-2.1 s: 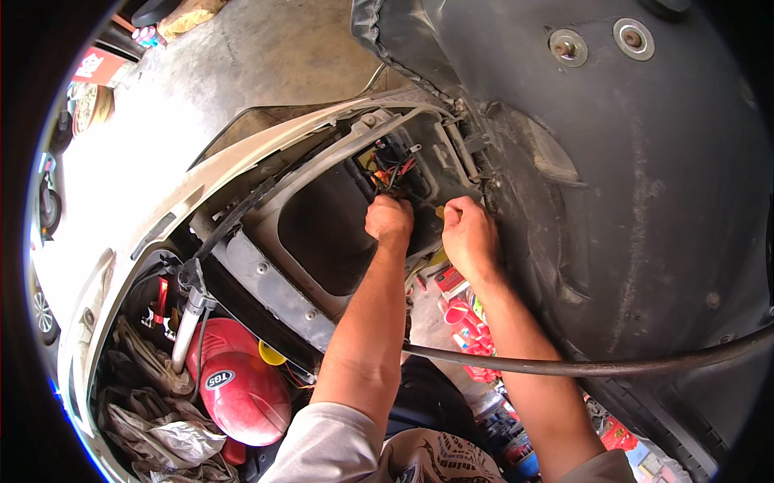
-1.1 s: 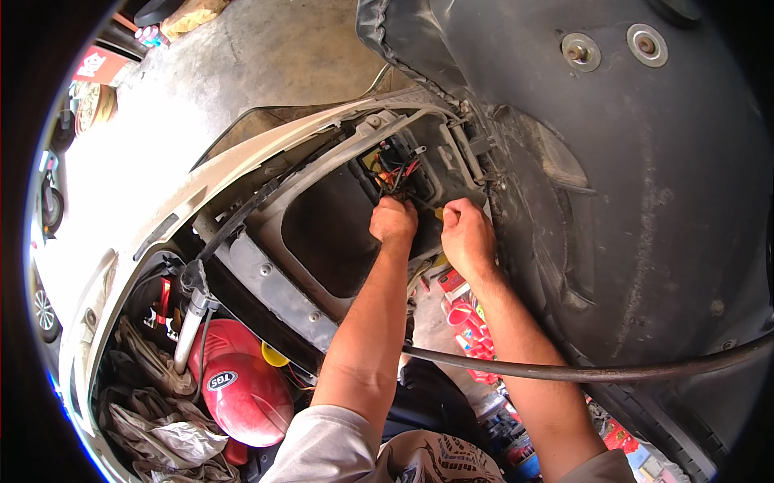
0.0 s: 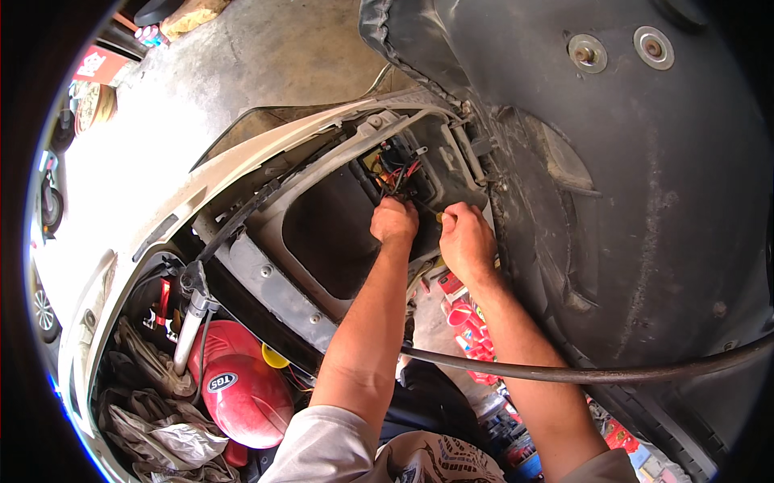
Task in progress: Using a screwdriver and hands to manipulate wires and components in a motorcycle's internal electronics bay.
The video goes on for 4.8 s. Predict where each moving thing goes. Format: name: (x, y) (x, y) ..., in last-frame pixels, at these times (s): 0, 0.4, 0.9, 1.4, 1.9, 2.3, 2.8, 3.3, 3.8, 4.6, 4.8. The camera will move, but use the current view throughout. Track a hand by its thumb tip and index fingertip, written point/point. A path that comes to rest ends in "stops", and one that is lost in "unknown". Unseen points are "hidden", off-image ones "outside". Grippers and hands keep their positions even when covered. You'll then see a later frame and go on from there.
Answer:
yellow-handled screwdriver: (440, 217) (440, 217) (440, 217) (440, 218) (440, 219) (441, 216) (443, 215) (447, 211) (449, 205) stops

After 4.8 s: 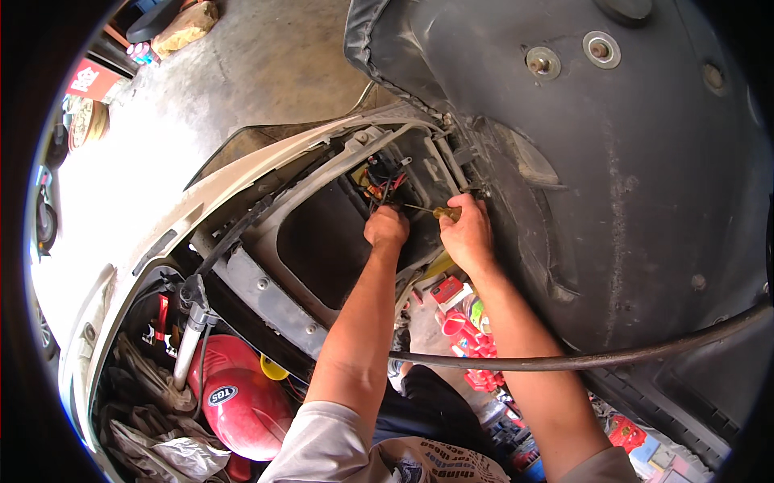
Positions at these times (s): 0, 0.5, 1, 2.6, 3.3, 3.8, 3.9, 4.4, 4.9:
left hand: (401, 213)/(393, 214) (401, 215)/(396, 216) (401, 219)/(394, 217) (393, 214)/(391, 211) (396, 216)/(387, 215) (389, 214)/(375, 202) (388, 213)/(374, 202) (388, 216)/(388, 207) (390, 217)/(390, 206)

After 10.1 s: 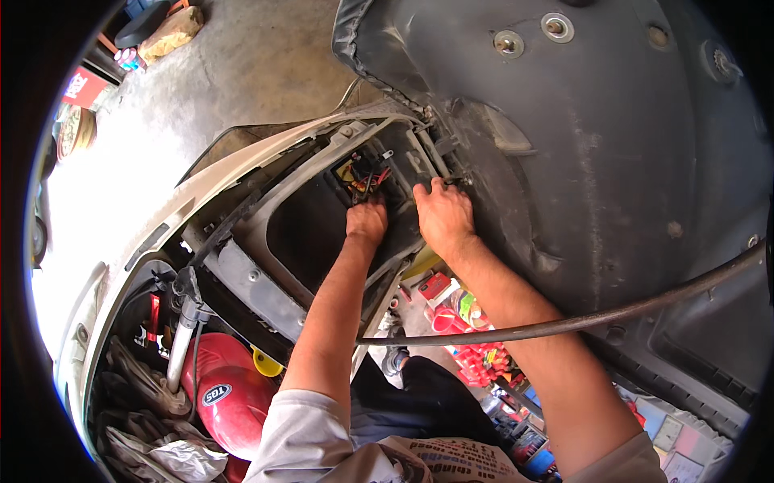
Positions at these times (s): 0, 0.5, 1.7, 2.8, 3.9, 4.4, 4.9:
left hand: (379, 208)/(377, 206) (378, 206)/(377, 204) (441, 212)/(437, 203) (396, 219)/(390, 201) (384, 209)/(378, 200) stops
right hand: (426, 202)/(427, 193) (429, 208)/(437, 200) (434, 215)/(432, 199) (431, 217)/(436, 200) (424, 215)/(427, 214) (425, 216)/(429, 215) (423, 210)/(423, 205)

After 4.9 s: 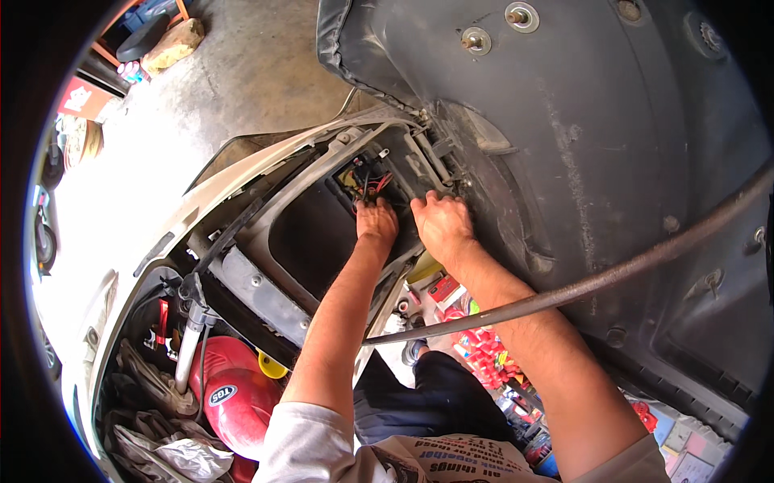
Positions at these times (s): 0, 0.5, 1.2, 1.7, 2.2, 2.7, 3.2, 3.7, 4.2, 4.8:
left hand: (391, 210)/(382, 208) (391, 209)/(386, 208) (391, 208)/(386, 208) (389, 209)/(384, 208) (391, 210)/(387, 213) (390, 209)/(385, 213) (390, 209)/(385, 212) (391, 207)/(388, 205) (380, 186)/(378, 197) (375, 192)/(373, 199)
right hand: (426, 212)/(426, 207) (418, 212)/(423, 210) (423, 219)/(429, 211) (425, 212)/(431, 203) (427, 195)/(430, 192) (428, 208)/(434, 201) (429, 206)/(433, 196) (435, 213)/(439, 194) stops

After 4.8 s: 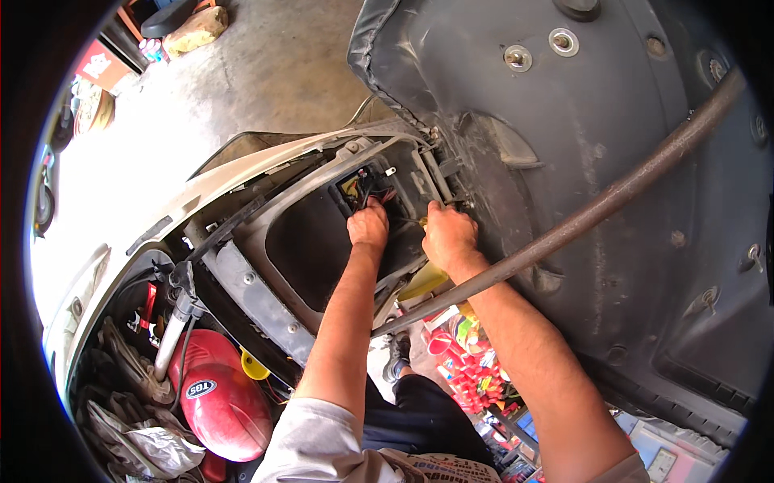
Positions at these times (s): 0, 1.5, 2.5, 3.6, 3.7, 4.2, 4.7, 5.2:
bundle of red and black wires: (374, 196) (372, 194) (368, 192) (364, 183) (363, 185) (362, 185) (370, 196) (368, 203)
left hand: (376, 205)/(373, 211) (379, 208)/(366, 202) (382, 221)/(385, 193) (385, 198)/(380, 193) (388, 199)/(381, 195) (387, 196)/(382, 194) (374, 227)/(376, 214) (377, 243)/(380, 227)

